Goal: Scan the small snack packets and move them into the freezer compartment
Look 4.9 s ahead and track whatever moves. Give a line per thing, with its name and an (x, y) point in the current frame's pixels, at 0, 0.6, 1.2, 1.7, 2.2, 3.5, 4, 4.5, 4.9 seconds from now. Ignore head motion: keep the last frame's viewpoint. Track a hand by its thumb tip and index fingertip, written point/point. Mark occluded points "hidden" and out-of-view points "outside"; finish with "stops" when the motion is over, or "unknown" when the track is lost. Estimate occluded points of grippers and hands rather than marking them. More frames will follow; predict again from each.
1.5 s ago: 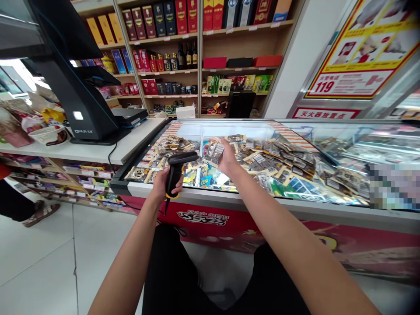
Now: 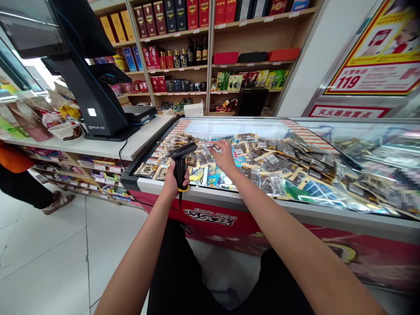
small brown snack packet: hidden hidden (259, 128) (211, 153) (214, 156) hidden hidden hidden hidden
small brown snack packet: hidden hidden hidden hidden hidden (248, 143) (231, 143) (213, 143) (197, 143)
right hand: (208, 147)/(207, 145) (233, 145)/(233, 139) (251, 136)/(257, 132) (214, 149)/(211, 149) (220, 149)/(215, 146) (250, 146)/(249, 142) unknown

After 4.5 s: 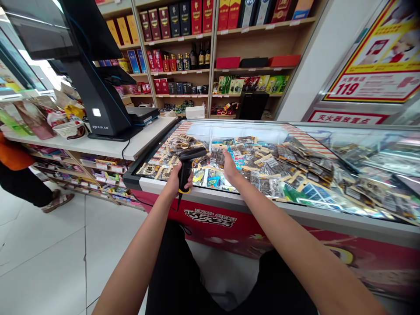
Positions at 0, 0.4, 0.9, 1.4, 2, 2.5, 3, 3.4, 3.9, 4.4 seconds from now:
black and yellow barcode scanner: (187, 164) (178, 162) (179, 161) (182, 162) (183, 162) (183, 163) (186, 164) (180, 162) (181, 162) (184, 162)
small brown snack packet: (214, 145) (199, 145) hidden hidden hidden hidden hidden hidden hidden hidden
small brown snack packet: hidden hidden hidden (244, 141) (242, 121) (217, 149) (215, 153) (205, 144) hidden hidden
left hand: (182, 158)/(192, 167) (171, 158)/(183, 169) (172, 158)/(183, 169) (176, 159)/(187, 168) (178, 159)/(188, 169) (177, 158)/(187, 169) (181, 158)/(189, 170) (173, 158)/(185, 168) (175, 159)/(187, 168) (180, 159)/(189, 168)

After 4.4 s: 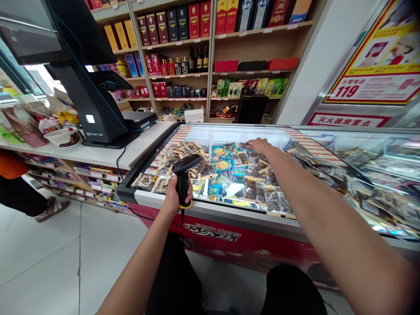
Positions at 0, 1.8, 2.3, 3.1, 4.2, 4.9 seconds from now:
small brown snack packet: (246, 146) (219, 158) (191, 148) hidden hidden hidden
small brown snack packet: hidden hidden hidden (234, 158) (219, 156) (194, 140)
right hand: (245, 147)/(246, 144) (216, 164)/(219, 155) (195, 146)/(189, 144) (229, 161)/(235, 154) (213, 161)/(216, 151) (191, 143)/(192, 137)

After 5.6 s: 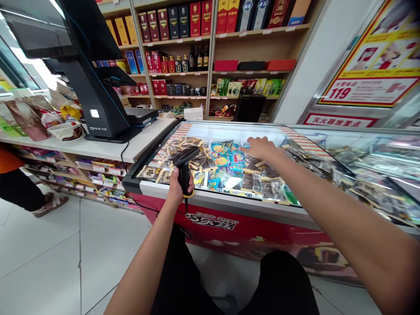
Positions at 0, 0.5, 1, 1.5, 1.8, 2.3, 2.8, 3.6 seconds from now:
small brown snack packet: hidden (256, 159) (247, 152) (234, 143) (226, 149) stops
right hand: (238, 148)/(248, 144) (251, 157)/(260, 150) unknown

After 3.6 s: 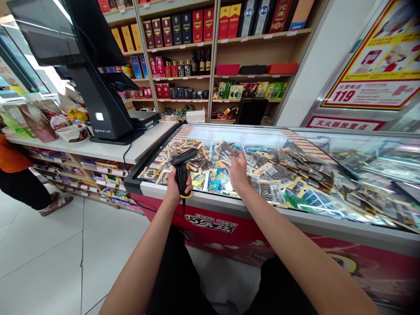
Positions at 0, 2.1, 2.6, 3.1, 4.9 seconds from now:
black and yellow barcode scanner: (182, 167) (184, 169) (194, 173) (186, 169) (202, 160)
left hand: (176, 164)/(187, 173) (180, 166)/(190, 175) (190, 169)/(198, 179) (180, 165)/(191, 175) (198, 154)/(206, 165)
right hand: (228, 153)/(231, 152) (249, 145)/(250, 143) unknown

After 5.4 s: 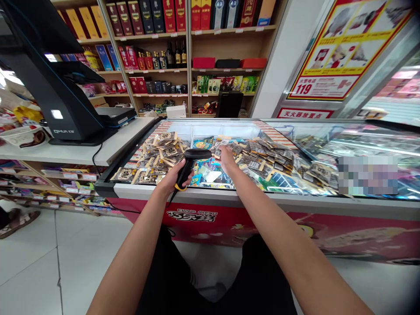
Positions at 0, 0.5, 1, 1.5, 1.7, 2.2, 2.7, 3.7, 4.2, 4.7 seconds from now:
black and yellow barcode scanner: (190, 164) (186, 162) (172, 156) (182, 158) (188, 150) (192, 148) (194, 148) (186, 144) (187, 144) (191, 146)
small brown snack packet: (220, 144) (221, 149) (189, 150) hidden hidden hidden hidden hidden hidden hidden
small brown snack packet: hidden hidden hidden hidden (227, 146) (228, 140) (224, 141) (214, 143) (219, 139) (226, 140)
left hand: (187, 158)/(192, 168) (183, 155)/(189, 166) (165, 152)/(177, 161) (177, 154)/(186, 164) (185, 146)/(191, 156) (190, 144)/(194, 156) (189, 145)/(192, 158) (182, 140)/(191, 149) (183, 139)/(192, 150) (189, 143)/(193, 153)

